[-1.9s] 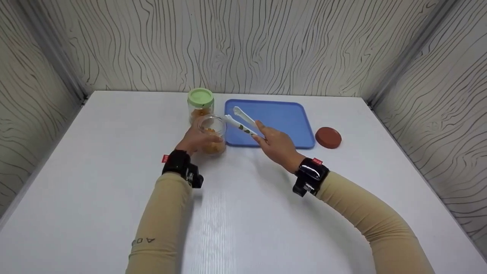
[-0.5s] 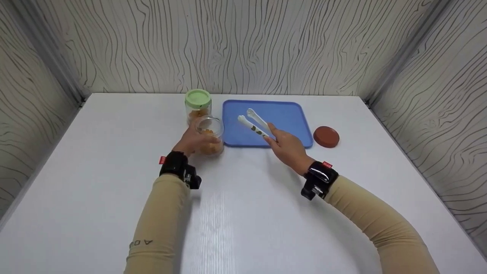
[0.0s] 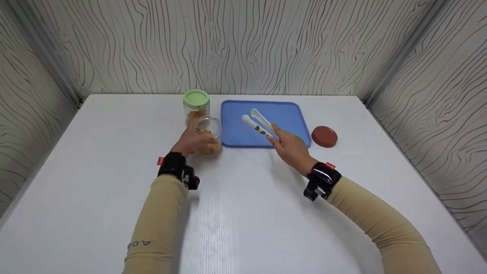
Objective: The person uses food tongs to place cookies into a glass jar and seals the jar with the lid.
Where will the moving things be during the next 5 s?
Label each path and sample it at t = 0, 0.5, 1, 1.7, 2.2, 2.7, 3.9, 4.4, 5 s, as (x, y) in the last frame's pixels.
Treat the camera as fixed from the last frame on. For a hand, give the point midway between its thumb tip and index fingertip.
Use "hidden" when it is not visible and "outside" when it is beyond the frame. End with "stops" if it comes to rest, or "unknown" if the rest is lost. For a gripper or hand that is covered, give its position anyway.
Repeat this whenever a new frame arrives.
white-tipped metal food tongs: (270, 132) (273, 133) (276, 133) (282, 134) (286, 133) (293, 134) (305, 135) (309, 136) (313, 137)
right hand: (276, 138) (280, 138) (283, 139) (289, 140) (293, 139) (298, 140) (310, 141) (314, 141) (319, 143)

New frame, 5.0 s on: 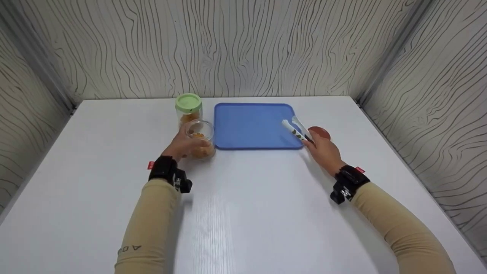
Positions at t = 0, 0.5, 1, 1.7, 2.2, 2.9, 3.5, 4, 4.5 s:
round reddish-brown jar lid: (319, 135) (319, 135) (319, 135) (319, 135) (319, 133) (317, 131) (326, 128) (321, 123) (313, 121)
right hand: (313, 143) (315, 147) (315, 148) (322, 144) (325, 138) (322, 137) (331, 132) (327, 127) (319, 126)

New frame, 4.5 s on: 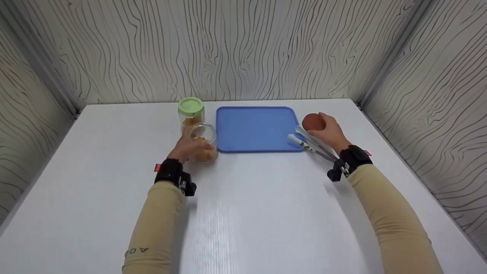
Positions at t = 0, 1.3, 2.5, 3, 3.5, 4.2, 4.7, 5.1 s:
round reddish-brown jar lid: (314, 123) (289, 126) (276, 128) (273, 128) (268, 131) (253, 134) (242, 136) (238, 135)
right hand: (320, 129) (294, 132) (281, 136) (277, 136) (273, 138) (259, 142) (248, 144) (244, 144)

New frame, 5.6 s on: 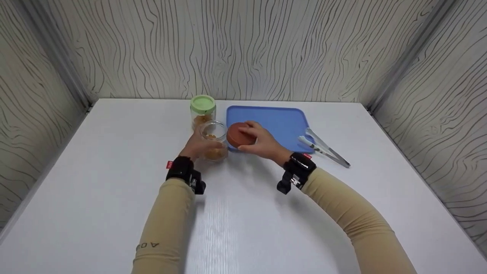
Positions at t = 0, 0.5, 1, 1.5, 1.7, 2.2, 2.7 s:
round reddish-brown jar lid: (240, 135) (223, 132) (212, 129) stops
right hand: (244, 144) (227, 142) (215, 139) (214, 144) (213, 142) (213, 142) (209, 140)

